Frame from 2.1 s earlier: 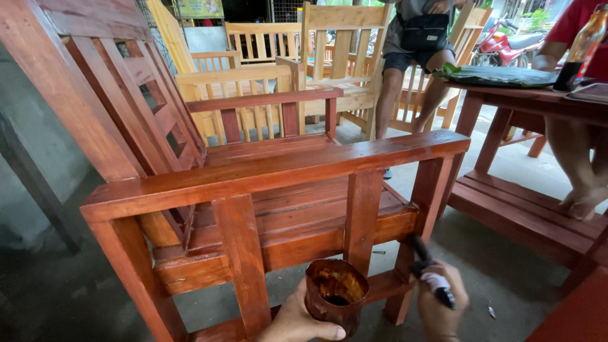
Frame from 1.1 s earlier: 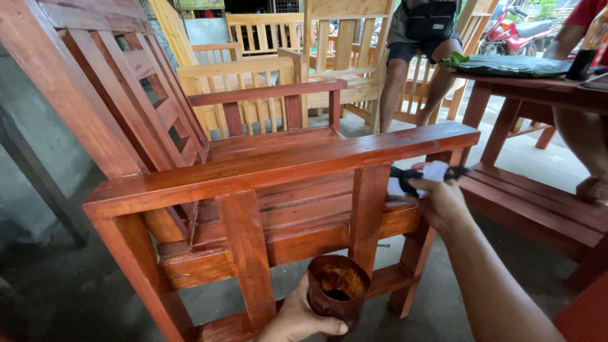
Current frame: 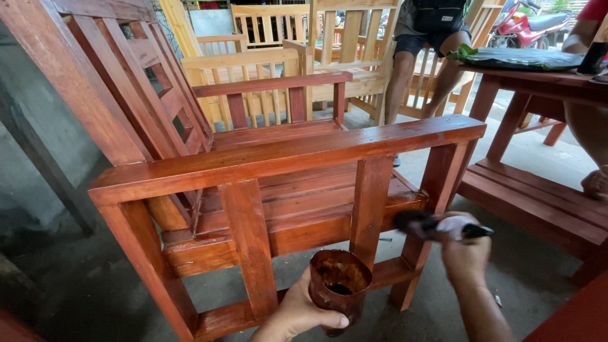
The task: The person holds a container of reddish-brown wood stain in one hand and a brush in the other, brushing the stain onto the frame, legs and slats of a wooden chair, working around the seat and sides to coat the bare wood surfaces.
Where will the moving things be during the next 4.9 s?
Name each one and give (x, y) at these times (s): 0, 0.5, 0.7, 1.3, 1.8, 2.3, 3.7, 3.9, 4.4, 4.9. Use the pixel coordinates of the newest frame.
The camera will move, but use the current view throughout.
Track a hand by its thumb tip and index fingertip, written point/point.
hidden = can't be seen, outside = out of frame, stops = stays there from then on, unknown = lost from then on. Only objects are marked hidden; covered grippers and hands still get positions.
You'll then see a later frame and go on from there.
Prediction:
brown stain container: (338, 287) (351, 284) (362, 273) (371, 261) (377, 266) (381, 271) (369, 287) (366, 289) (363, 290) (361, 291)
black paintbrush wrapped in white cloth: (440, 227) (435, 207) (424, 202) (425, 188) (433, 200) (447, 207) (406, 261) (412, 263) (419, 264) (413, 280)
left hand: (344, 320)/(334, 260) (357, 321)/(344, 259) (367, 306)/(353, 249) (374, 299)/(363, 234) (378, 297)/(374, 240) (381, 303)/(375, 245) (370, 324)/(366, 261) (364, 322)/(362, 263) (362, 324)/(356, 264) (360, 326)/(357, 269)
right hand: (437, 227)/(438, 220) (433, 213)/(434, 204) (425, 205)/(422, 197) (425, 198)/(413, 190) (425, 215)/(422, 206) (454, 206)/(446, 198) (410, 283)/(400, 270) (410, 277)/(398, 267) (422, 276)/(417, 265) (413, 286)/(411, 280)

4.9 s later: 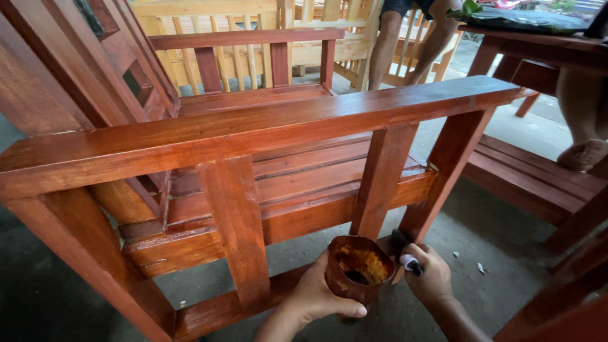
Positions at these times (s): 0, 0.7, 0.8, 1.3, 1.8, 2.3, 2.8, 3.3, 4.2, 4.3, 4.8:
brown stain container: (359, 272) (366, 273) (368, 272) (371, 268) (385, 264) (380, 260) (379, 263) (375, 262) (355, 265) (350, 269) (336, 283)
black paintbrush wrapped in white cloth: (406, 255) (391, 238) (393, 240) (431, 228) (474, 159) (454, 146) (454, 193) (470, 160) (462, 163) (459, 167) (470, 194)
left hand: (362, 311)/(353, 248) (369, 313)/(358, 247) (372, 313)/(360, 246) (377, 311)/(366, 241) (389, 298)/(379, 234) (386, 302)/(370, 233) (383, 302)/(369, 234) (380, 298)/(361, 237) (359, 308)/(347, 238) (355, 313)/(342, 240) (339, 321)/(331, 253)
right hand: (406, 261)/(404, 255) (394, 247)/(387, 234) (396, 255)/(388, 242) (425, 231)/(431, 220) (464, 166)/(473, 154) (453, 153)/(449, 140) (454, 199)/(455, 197) (477, 167)/(466, 155) (451, 168)/(458, 161) (447, 174)/(456, 164) (447, 198)/(460, 190)

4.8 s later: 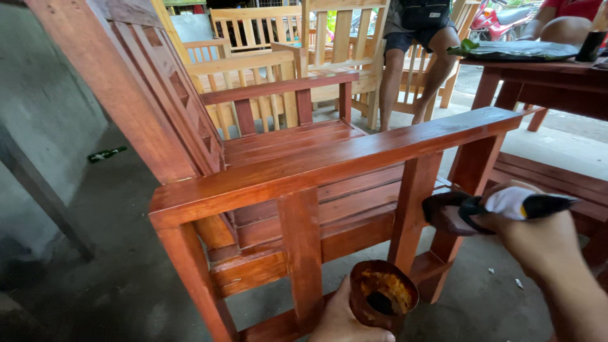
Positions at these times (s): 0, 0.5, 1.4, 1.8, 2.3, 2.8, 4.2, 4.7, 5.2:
brown stain container: (382, 297) (386, 300) (388, 305) (388, 311) (395, 313) (393, 313) (263, 338) (237, 341) (267, 336)
black paintbrush wrapped in white cloth: (494, 208) (391, 200) (359, 186) (276, 222) (375, 194) (389, 219) (268, 263) (259, 298) (274, 281)
left hand: (391, 331)/(372, 271) (396, 338)/(380, 275) (395, 341)/(382, 278) outside/(387, 284) outside/(386, 288) outside/(387, 286) outside/(235, 312) outside/(225, 314) outside/(251, 307)
right hand: (474, 213)/(484, 205) (383, 210)/(386, 200) (349, 181)/(346, 173) (301, 194)/(295, 196) (369, 194)/(372, 184) (377, 227)/(383, 218) (257, 276)/(265, 263) (252, 313)/(253, 298) (272, 290)/(266, 279)

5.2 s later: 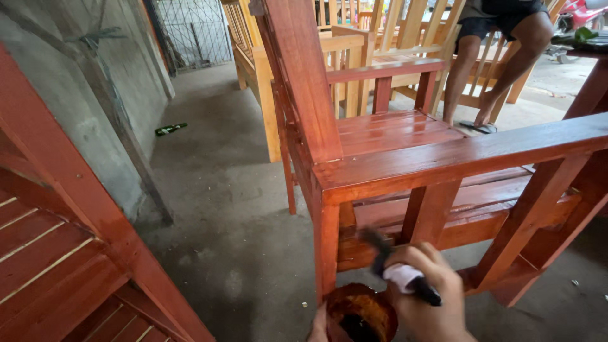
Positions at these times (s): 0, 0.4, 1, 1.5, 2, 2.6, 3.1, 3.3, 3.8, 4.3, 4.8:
brown stain container: (360, 316) (376, 317) (412, 316) (515, 301) (573, 264) (577, 250) (560, 277) (550, 284) (543, 286) (551, 268) (538, 291)
black paintbrush wrapped in white cloth: (397, 267) (425, 251) (433, 323) (572, 306) outside outside outside (587, 271) (582, 298) outside outside
left hand: (370, 325)/(340, 287) outside/(362, 286) outside/(407, 281) outside/(528, 277) (596, 301)/(557, 240) (599, 285)/(561, 229) (586, 302)/(544, 245) (576, 306)/(533, 251) (560, 304)/(514, 250) (579, 294)/(533, 239) (562, 318)/(516, 263)
right hand: (392, 275)/(392, 264) (433, 258)/(425, 253) (443, 338)/(423, 327) (585, 324)/(563, 305) outside outside outside (592, 275)/(594, 270) (586, 281)/(588, 283) outside outside

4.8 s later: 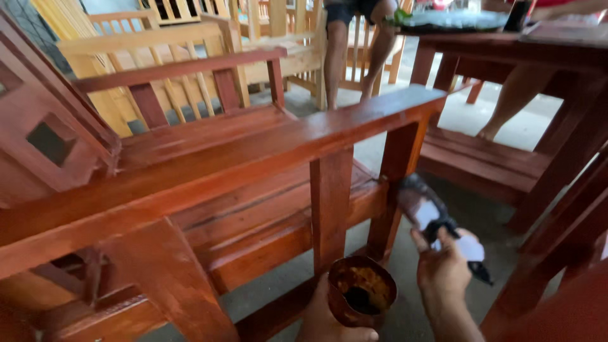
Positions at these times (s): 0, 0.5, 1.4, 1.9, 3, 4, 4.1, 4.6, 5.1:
brown stain container: (361, 292) (356, 306) (352, 312) (342, 320) (336, 321) (353, 303) (352, 302) (332, 312) (326, 307)
black paintbrush wrapped in white cloth: (440, 229) (413, 297) (410, 315) (400, 318) (411, 314) (437, 232) (454, 217) (367, 254) (396, 262)
left hand: (373, 323)/(350, 261) outside/(344, 283) outside/(341, 292) outside/(328, 299) outside/(327, 300) outside/(344, 278) outside/(343, 278) outside/(322, 285) outside/(316, 283)
right hand: (445, 232)/(457, 226) (421, 297)/(417, 293) (412, 314)/(416, 313) (397, 315)/(402, 316) (410, 304)/(415, 309) (441, 229)/(443, 228) (455, 217)/(460, 215) (370, 264)/(362, 248) (399, 268)/(393, 260)

